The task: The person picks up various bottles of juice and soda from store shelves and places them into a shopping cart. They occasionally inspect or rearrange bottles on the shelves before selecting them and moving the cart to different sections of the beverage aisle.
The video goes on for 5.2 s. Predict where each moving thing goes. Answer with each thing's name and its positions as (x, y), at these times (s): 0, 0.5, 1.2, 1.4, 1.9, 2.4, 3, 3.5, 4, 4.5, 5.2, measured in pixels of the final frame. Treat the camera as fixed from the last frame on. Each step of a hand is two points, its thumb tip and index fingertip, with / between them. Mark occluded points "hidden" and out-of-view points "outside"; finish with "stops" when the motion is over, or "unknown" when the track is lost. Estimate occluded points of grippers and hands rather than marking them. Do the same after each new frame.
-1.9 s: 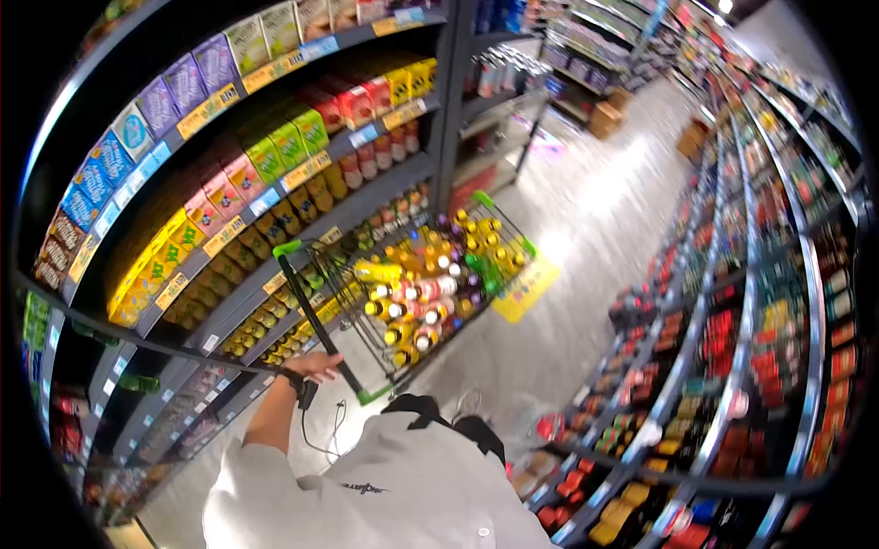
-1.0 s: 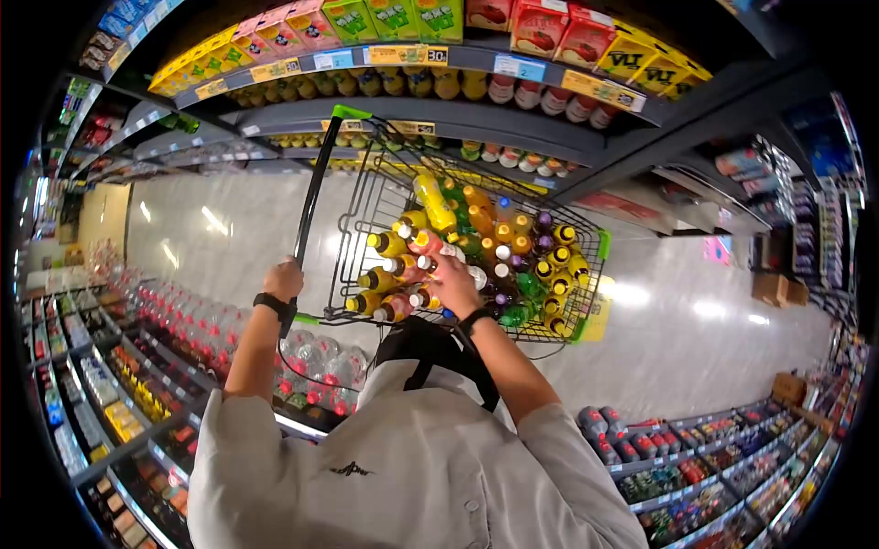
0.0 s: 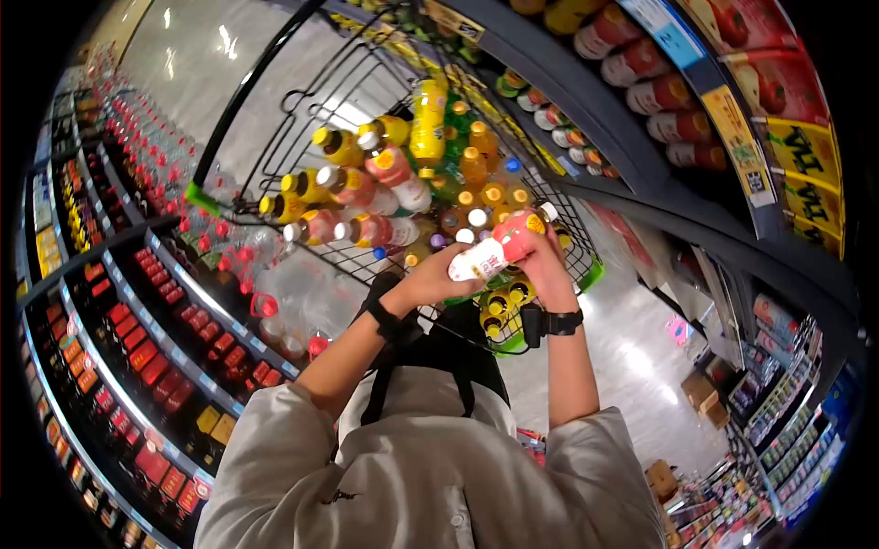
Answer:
pink peach tea bottle: (497, 248) (659, 189) (683, 170) (689, 170) (687, 180) stops
pink peach tea bottle: (396, 174) (396, 174) (396, 174) (396, 174) (396, 174) (388, 164) (552, 164) (669, 142) (668, 153) stops
pink peach tea bottle: (356, 188) (356, 188) (356, 188) (356, 188) (356, 188) (356, 188) (356, 188) (356, 188) (356, 188) (352, 189) (415, 200)
left hand: (478, 284)/(474, 246) (593, 219)/(610, 181) (674, 188)/(672, 160) (675, 189)/(670, 162) (604, 193)/(616, 161) (403, 210)/(393, 184) (551, 170)/(559, 138) (667, 163)/(666, 138) (601, 165)/(610, 130) (330, 179)/(318, 166) (392, 132)/(394, 123)
right hand: (526, 227)/(524, 208) (651, 182)/(689, 180) (619, 230)/(640, 216) (599, 254)/(608, 239) (527, 239)/(528, 228) (378, 175)/(402, 153) (544, 174)/(607, 162) (630, 190)/(660, 176) (586, 208)/(597, 191) (369, 202)/(374, 169) (425, 215)/(423, 197)

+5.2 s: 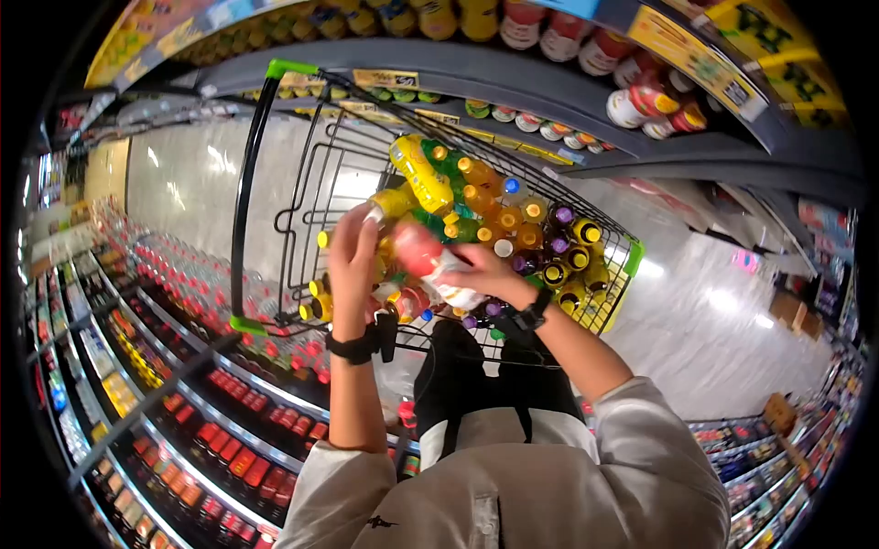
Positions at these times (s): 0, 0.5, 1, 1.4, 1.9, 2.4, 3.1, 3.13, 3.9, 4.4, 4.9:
shopping cart with green corners: (439, 231) (439, 231) (439, 231) (439, 231) (439, 231) (439, 231) (439, 231) (439, 231) (439, 231) (419, 248) (433, 237)
pink peach tea bottle: (431, 261) (549, 219) (602, 76) (606, 76) (605, 87) stops
pink peach tea bottle: (409, 302) (409, 302) (409, 302) (409, 302) (409, 302) (415, 309) (457, 195) (463, 174) (545, 62) (561, 67) (562, 67)
left hand: (374, 218)/(375, 206) (571, 212)/(561, 185) (625, 105)/(601, 60) (621, 100)/(610, 80) (449, 263)/(447, 242) (404, 320)/(395, 302) (483, 224)/(458, 184) (495, 201)/(471, 165) (580, 76)/(555, 61) (560, 106)/(517, 69) (347, 336)/(335, 310)
right hand: (441, 275)/(436, 256) (556, 244)/(554, 221) (583, 127)/(630, 92) (585, 152)/(614, 117) (470, 295)/(466, 275) (418, 312)/(410, 292) (470, 216)/(487, 179) (484, 196)/(501, 159) (536, 131)/(558, 99) (498, 223)/(497, 213) (375, 317)/(359, 294)

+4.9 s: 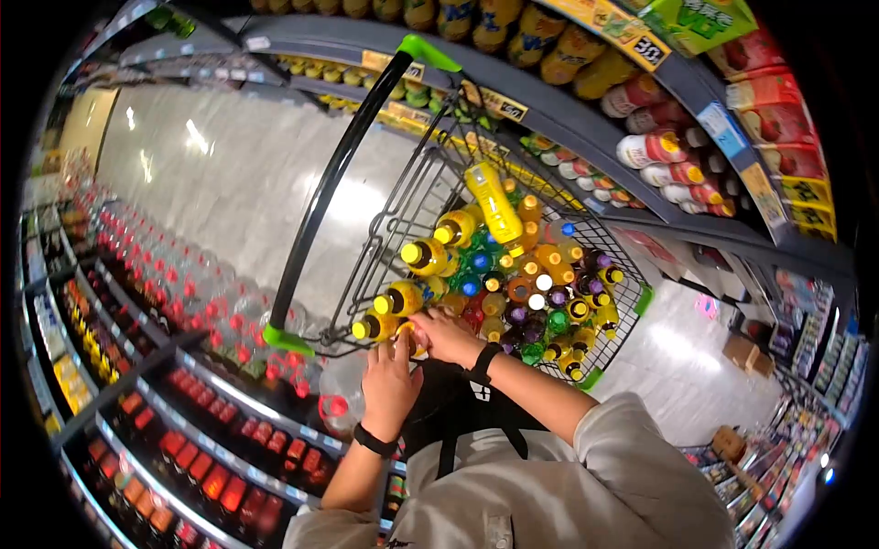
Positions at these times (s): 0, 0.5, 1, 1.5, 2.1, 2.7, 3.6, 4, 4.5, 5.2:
pink peach tea bottle: (416, 338) (424, 333) (585, 195) (625, 117) (625, 125) stops
yellow bottle with blue lettering: (401, 299) (401, 299) (401, 299) (401, 299) (401, 299) (401, 299) (401, 299) (449, 330) (589, 122) (596, 96)
yellow bottle with blue lettering: (376, 327) (376, 327) (376, 327) (376, 327) (376, 327) (376, 327) (399, 325) (411, 302) stops
left hand: (415, 360)/(406, 331) (418, 350)/(409, 319) (603, 217)/(590, 174) (639, 135)/(631, 121) (637, 142)/(624, 128) (381, 331)/(374, 309) (381, 346)/(386, 332) (425, 356)/(405, 306) (599, 150)/(582, 92) (602, 115)/(590, 78)
right hand: (426, 339)/(412, 314) (429, 340)/(429, 309) (589, 213)/(621, 180) (606, 173)/(637, 150) (567, 232)/(582, 208) (422, 319)/(421, 309) (409, 333)/(405, 305) (442, 349)/(467, 316) (559, 178)/(594, 136) (534, 221)/(539, 199)

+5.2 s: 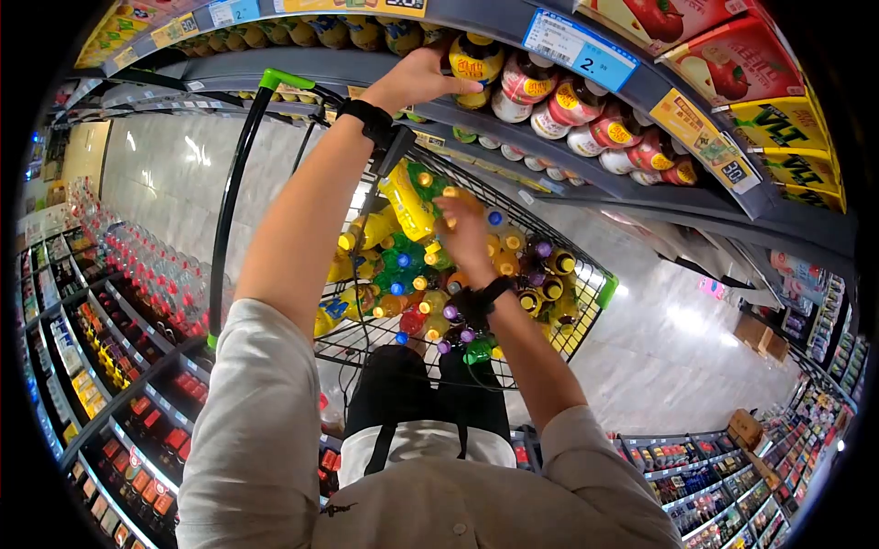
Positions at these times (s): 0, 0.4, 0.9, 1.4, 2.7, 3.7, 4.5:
yellow lemon tea bottle: (407, 200) (412, 213) (386, 201) (358, 107) (426, 53) stops
yellow lemon tea bottle: (371, 231) (371, 231) (371, 231) (371, 231) (371, 231) (366, 220) (315, 55)
left hand: (479, 86)/(471, 46) (459, 99)/(438, 63) (406, 219)/(386, 176) (361, 117)/(339, 82) (419, 78)/(422, 52) (264, 279)/(269, 250) (325, 75)/(310, 27)
right hand: (436, 216)/(439, 192) (421, 248)/(431, 200) (376, 195)/(388, 174) (373, 149)/(397, 100) (400, 220)/(396, 195) (357, 235)/(368, 207) (349, 136)/(367, 91)

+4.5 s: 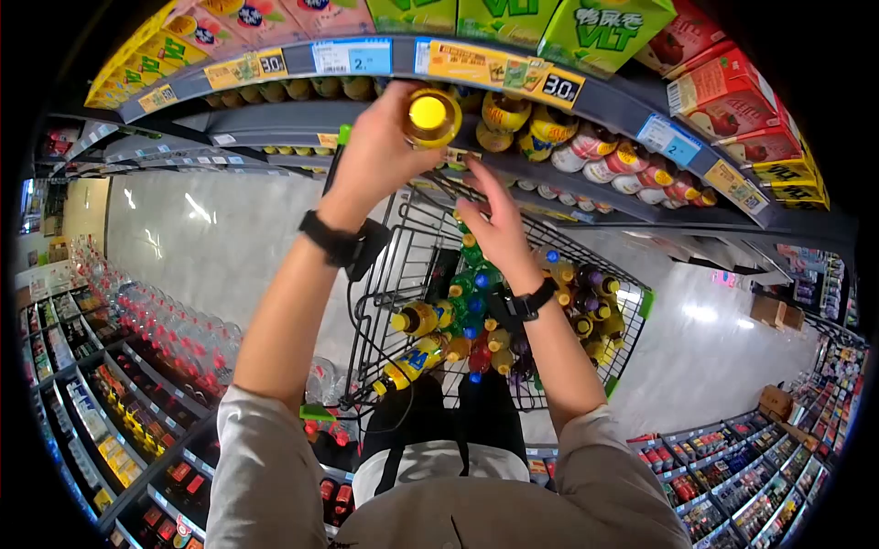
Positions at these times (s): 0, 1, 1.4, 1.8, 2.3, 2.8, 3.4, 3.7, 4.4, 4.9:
shopping cart with green corners: (488, 302) (488, 302) (488, 302) (488, 302) (488, 302) (488, 302) (488, 302) (488, 302) (451, 306) (457, 300)
yellow lemon tea bottle: (431, 119) (459, 113) stops
yellow bottle with blue lettering: (419, 318) (418, 318) (431, 304) (291, 226) (330, 147) (392, 98) (412, 105) stops
left hand: (445, 142)/(423, 89) (444, 154)/(422, 131) (398, 350)/(389, 313) (340, 248)/(336, 220) (366, 169)/(335, 116) (416, 117)/(405, 91) (427, 111)/(416, 90) (426, 111)/(408, 102) (302, 370)/(289, 346) (299, 375)/(287, 356)
right hand: (457, 199)/(468, 155) (430, 328)/(426, 291) (430, 329)/(451, 297) (358, 270)/(350, 208) (368, 177)/(394, 119) (399, 178)/(420, 125) (412, 185)/(423, 149) (470, 212)/(477, 182) (497, 205)/(506, 205) (483, 212)/(491, 211)

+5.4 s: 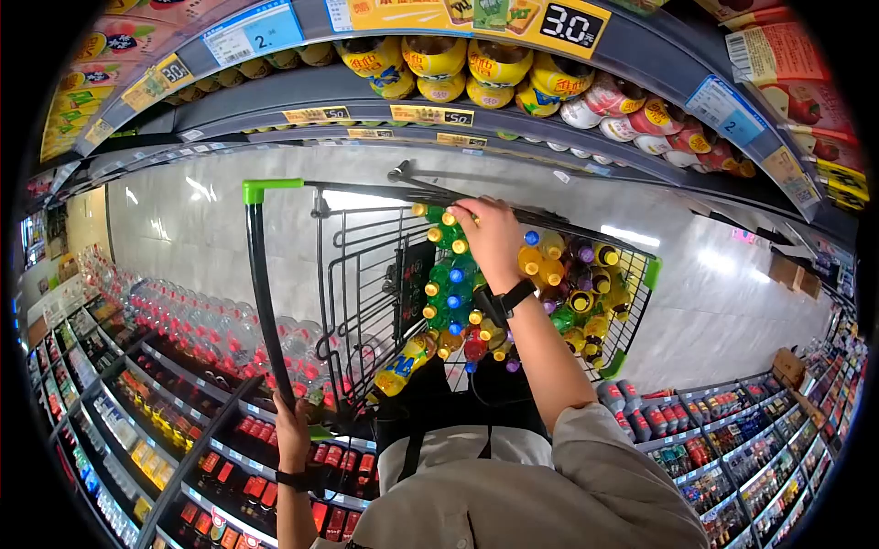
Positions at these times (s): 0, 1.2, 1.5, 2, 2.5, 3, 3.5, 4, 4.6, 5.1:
shopping cart with green corners: (460, 295) (349, 255) (336, 249) (328, 254) stops
yellow bottle with blue lettering: (405, 364) (303, 327) (286, 296) (250, 180) (273, 154) (334, 71) (340, 65) (349, 78) hidden hidden
yellow bottle with green lettering: hidden hidden hidden hidden hidden hidden (470, 323) (477, 278) (346, 333) (239, 154)
left hand: (299, 397)/(284, 381) (198, 336)/(188, 324) (180, 328)/(165, 314) (237, 198)/(235, 177) (267, 171)/(257, 142) (341, 86)/(318, 64) (352, 87)/(339, 68) (457, 288)/(469, 254) (324, 352)/(359, 316) (253, 199)/(257, 156)
right hand: (450, 205)/(459, 202) (310, 324)/(295, 308) (279, 328)/(287, 298) (252, 225)/(260, 180) (279, 192)/(297, 138) (354, 198)/(364, 170) (492, 295)/(503, 281) (490, 258)/(506, 265) (319, 353)/(305, 321) (262, 196)/(284, 160)

